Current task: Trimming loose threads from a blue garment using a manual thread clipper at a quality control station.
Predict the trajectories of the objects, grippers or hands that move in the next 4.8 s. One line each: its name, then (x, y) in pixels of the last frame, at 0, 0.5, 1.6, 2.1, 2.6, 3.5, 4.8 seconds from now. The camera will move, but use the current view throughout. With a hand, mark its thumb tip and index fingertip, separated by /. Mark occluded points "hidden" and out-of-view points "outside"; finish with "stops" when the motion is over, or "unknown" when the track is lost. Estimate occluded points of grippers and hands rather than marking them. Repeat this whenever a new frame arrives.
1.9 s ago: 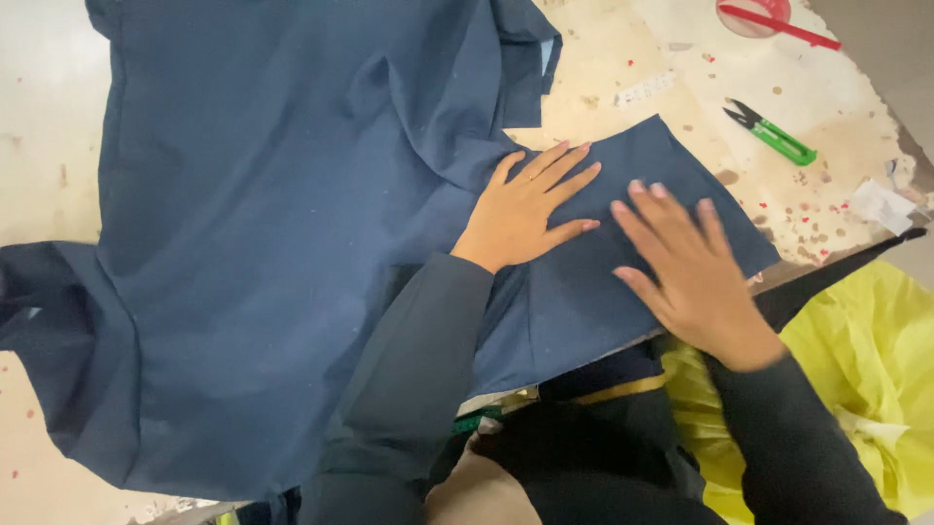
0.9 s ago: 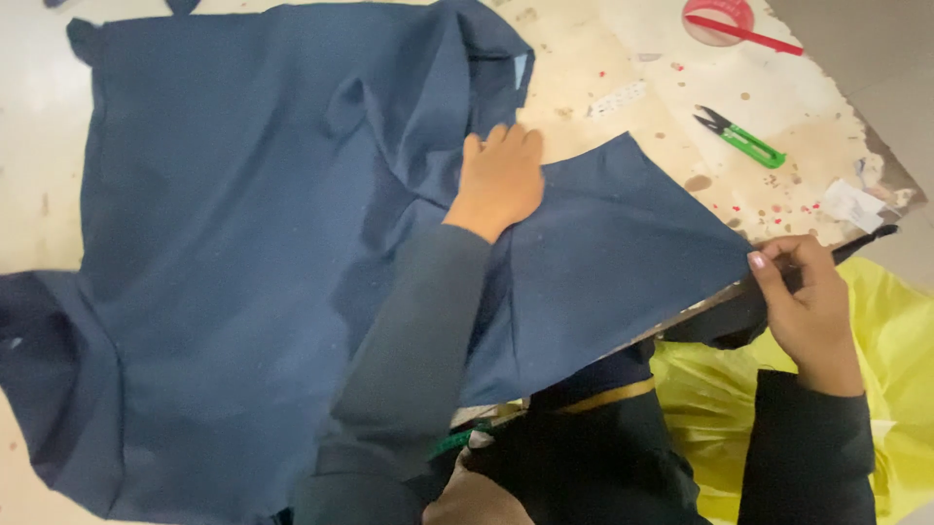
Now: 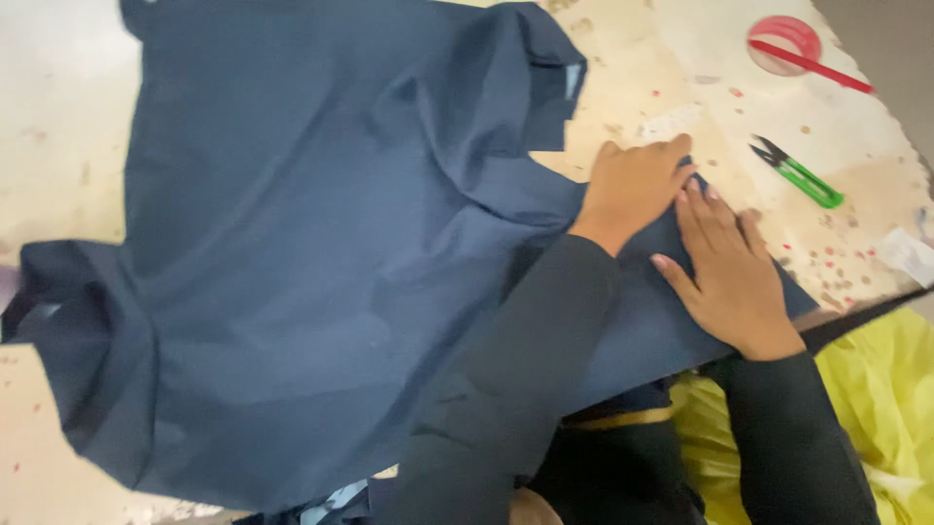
navy blue shirt: (350, 241) (354, 243) (492, 239) (477, 240) (509, 215) (488, 211) (490, 157)
left hand: (690, 169)/(680, 148) (365, 302)/(370, 270) (494, 406)/(502, 356) (421, 440)/(382, 398) (446, 445)/(394, 408) (425, 441)/(411, 446) (439, 346)/(437, 322)
right hand: (654, 258)/(679, 194) (656, 260)/(676, 197) (796, 229)/(789, 198) (679, 283)/(713, 265) unknown

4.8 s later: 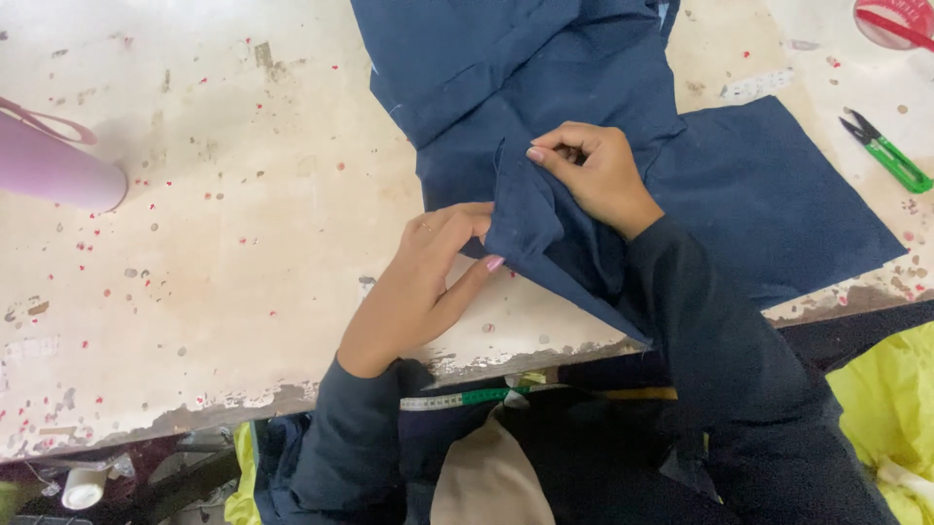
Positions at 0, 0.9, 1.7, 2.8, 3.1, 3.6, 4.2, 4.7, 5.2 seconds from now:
navy blue shirt: (562, 102) (551, 109) (561, 122) (592, 150) (565, 133) (557, 136) (553, 141) (556, 133) (561, 133)
left hand: (502, 266)/(503, 243) (504, 268)/(525, 239) (504, 355)/(515, 351) (503, 323)/(478, 332) (454, 241)/(445, 249) (455, 246)/(437, 244) (460, 260)/(458, 220) (459, 257)/(456, 236) (458, 268)/(457, 251)
right hand: (534, 150)/(528, 149) (555, 139)/(549, 141) (504, 199)/(509, 205) (529, 317)/(522, 312) (652, 253)/(642, 227) (621, 307)/(623, 290) (652, 276)/(636, 263) (685, 248)/(662, 229) (660, 280)/(644, 266)

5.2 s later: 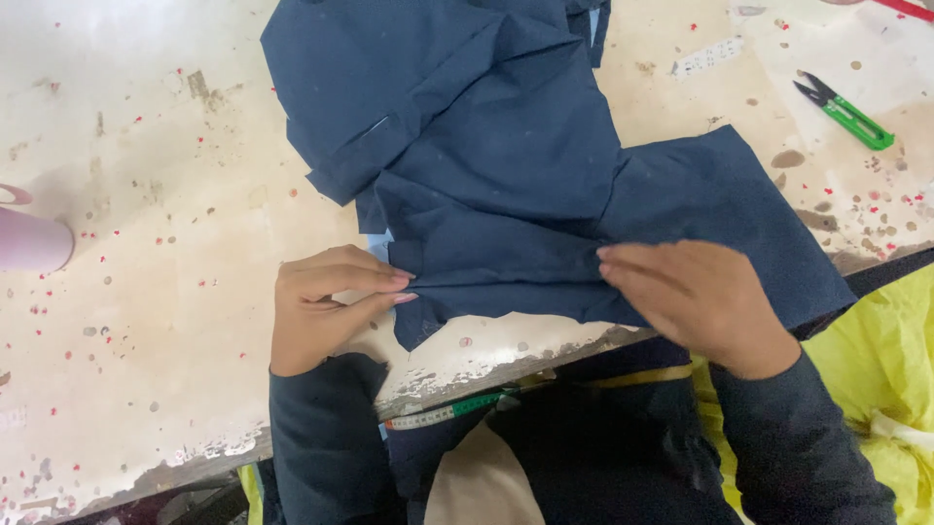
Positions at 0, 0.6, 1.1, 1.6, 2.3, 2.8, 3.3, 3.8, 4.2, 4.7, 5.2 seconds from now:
left hand: (410, 299)/(404, 284) (404, 293)/(403, 279) (406, 289)/(404, 275) (404, 283)/(403, 269) (401, 307)/(400, 293) (400, 307)/(394, 294) (398, 305)/(390, 292) (401, 309)/(393, 291) (405, 288)/(404, 260) (595, 294)/(588, 276) (574, 288)/(576, 288)
right hand: (619, 284)/(602, 271) (620, 290)/(606, 291) (611, 279)/(604, 249) (599, 336)/(595, 294) (613, 279)/(631, 286) (617, 276)/(676, 310) (626, 262)/(616, 263) (625, 255)/(623, 263) (626, 255)/(621, 264) (607, 280)/(607, 279) (687, 313)/(693, 313)

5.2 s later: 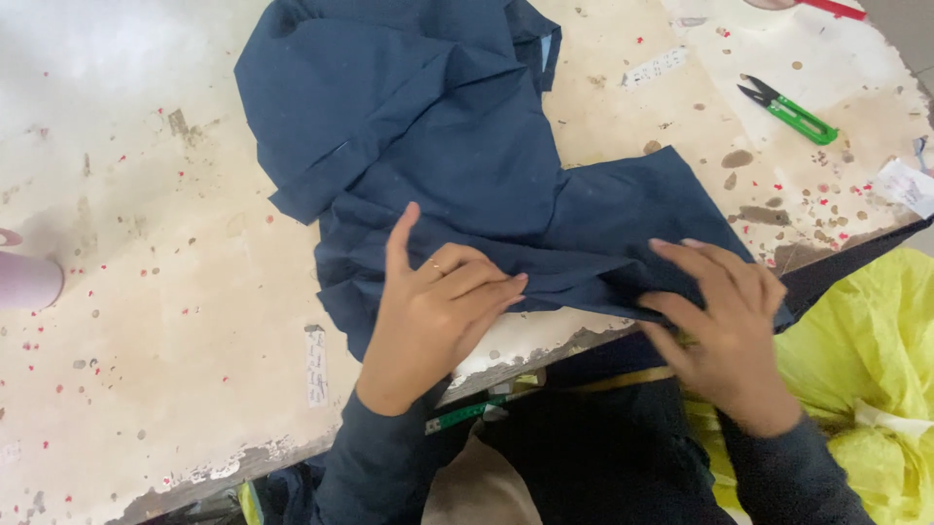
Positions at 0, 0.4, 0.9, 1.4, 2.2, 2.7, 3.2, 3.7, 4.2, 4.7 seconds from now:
navy blue shirt: (452, 168) (436, 220) (399, 240) (397, 245) (313, 296) (339, 325) (367, 356) (410, 346) (412, 350) (392, 354)
left hand: (521, 289)/(522, 288) (359, 368)/(370, 360) (291, 413)/(290, 408) (290, 408)/(297, 406) outside/(92, 491) unknown
right hand: (641, 308)/(645, 307) (713, 357)/(684, 351) (649, 333)/(659, 285) (648, 333)/(647, 318) (534, 176)/(527, 146) unknown

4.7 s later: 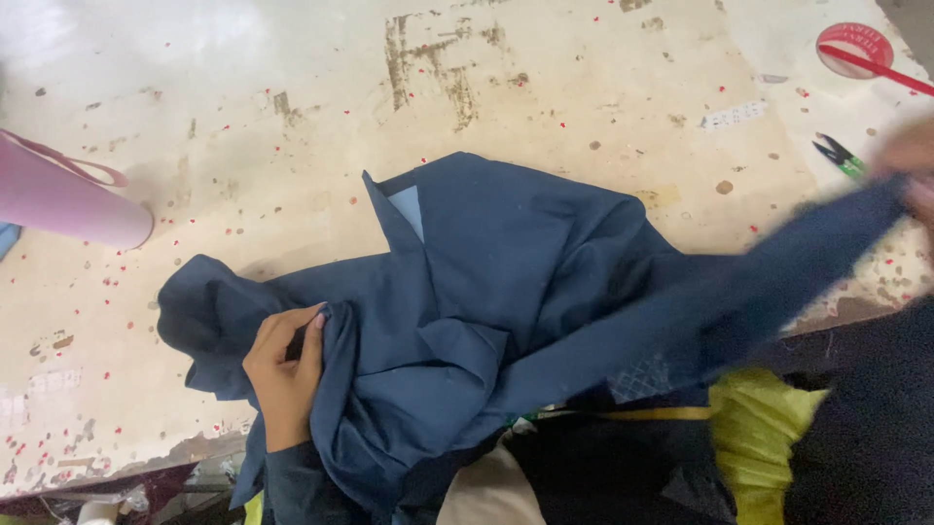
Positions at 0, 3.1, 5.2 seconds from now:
navy blue shirt: (467, 328) (496, 325) (497, 136)
right hand: (854, 160)/(846, 135) (903, 180)/(882, 125) outside/(917, 169)

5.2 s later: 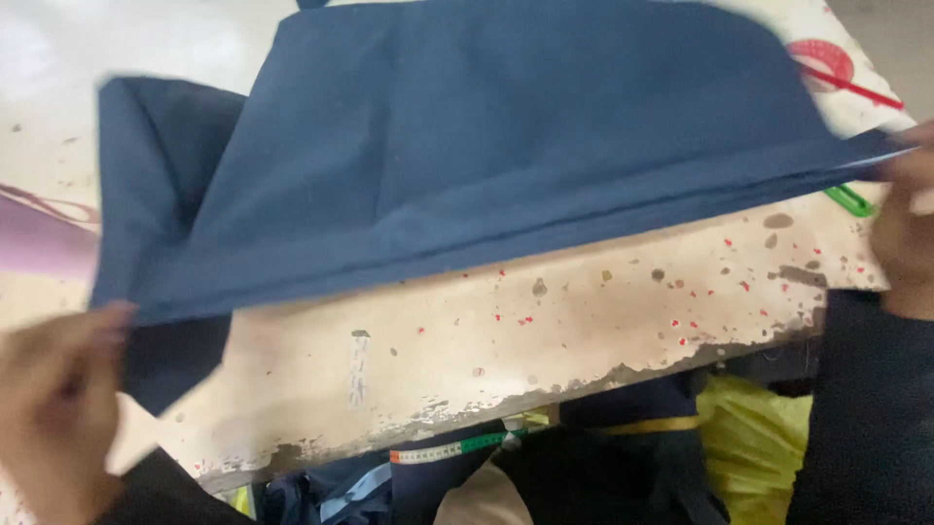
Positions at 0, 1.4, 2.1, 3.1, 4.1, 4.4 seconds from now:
navy blue shirt: (467, 153) (537, 249) (456, 304) (458, 292) (453, 260) (441, 261)
left hand: (104, 324)/(122, 310) (416, 401)/(428, 394) (463, 394)/(427, 332) (408, 366)/(383, 351) (401, 256)/(391, 271) (424, 236)/(403, 236)

